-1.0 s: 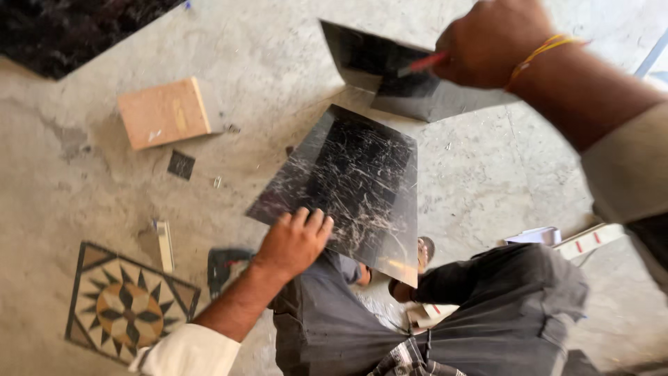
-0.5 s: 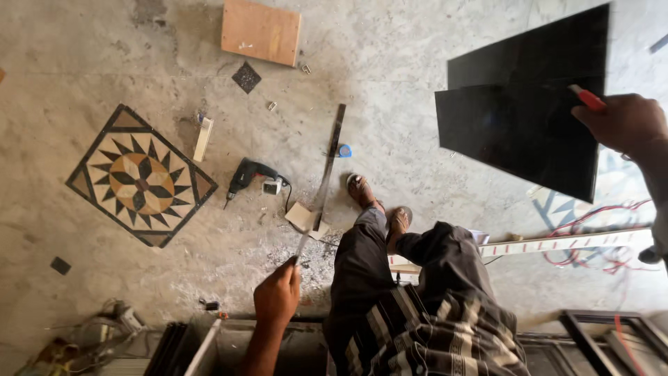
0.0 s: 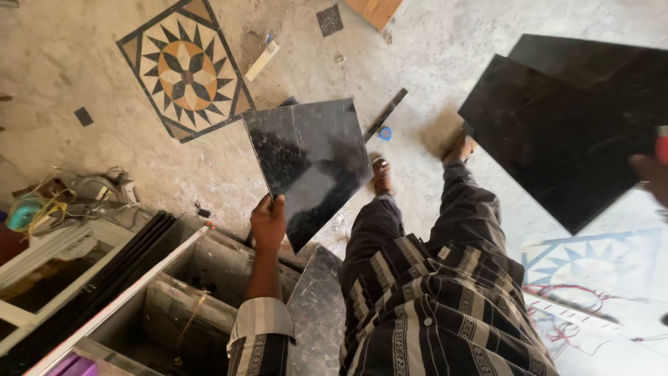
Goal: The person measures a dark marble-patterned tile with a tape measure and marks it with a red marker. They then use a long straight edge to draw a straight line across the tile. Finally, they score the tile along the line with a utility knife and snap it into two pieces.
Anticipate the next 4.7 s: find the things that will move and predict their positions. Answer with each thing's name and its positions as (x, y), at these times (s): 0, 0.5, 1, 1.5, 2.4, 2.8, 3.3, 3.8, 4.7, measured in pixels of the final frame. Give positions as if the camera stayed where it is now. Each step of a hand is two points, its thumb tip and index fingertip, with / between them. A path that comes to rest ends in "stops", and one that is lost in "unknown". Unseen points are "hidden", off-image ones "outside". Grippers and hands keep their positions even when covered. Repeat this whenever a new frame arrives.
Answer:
wide black marble tile: (308, 167) (468, 29) outside outside outside outside outside outside outside
wide black marble tile: (551, 140) (536, 63) outside (514, 26) outside outside outside outside outside
narrow black marble tile strip: (579, 84) (544, 34) (518, 43) (468, 108) (561, 255) (575, 228) (537, 162) (534, 156) outside
red utility knife: (590, 141) (542, 87) (522, 83) (451, 149) (587, 320) (606, 288) (585, 244) (581, 237) outside
left hand: (282, 196)/(283, 203) (415, 103)/(408, 101) (480, 91)/(467, 71) (472, 58)/(441, 48) (471, 4)/(463, 11) outside outside outside (417, 6)/outside

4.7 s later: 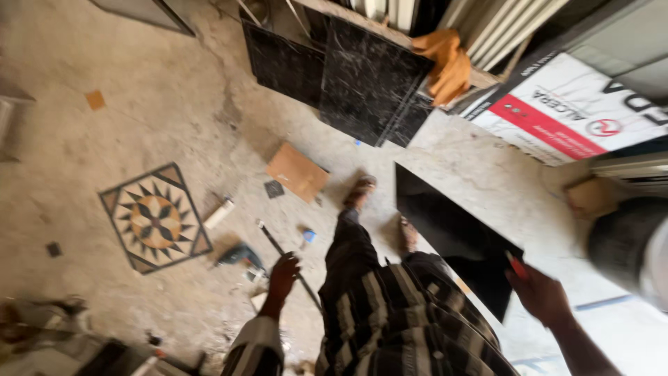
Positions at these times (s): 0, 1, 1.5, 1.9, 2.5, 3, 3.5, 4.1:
narrow black marble tile strip: (457, 238) (618, 205) (592, 138) (567, 130) (582, 103) (591, 94) stops
red utility knife: (517, 266) outside (635, 129) (612, 112) (636, 76) (517, 177) (510, 204) (510, 248)
left hand: (299, 254)/(300, 243) (337, 357)/(336, 350) outside outside outside (575, 369)/(567, 363) outside outside
right hand: (511, 277)/(518, 273) outside (639, 131)/(646, 131) (616, 111)/(619, 111) (630, 90)/(624, 81) (527, 176)/(503, 169) (523, 211)/(501, 197) (516, 240)/(491, 236)

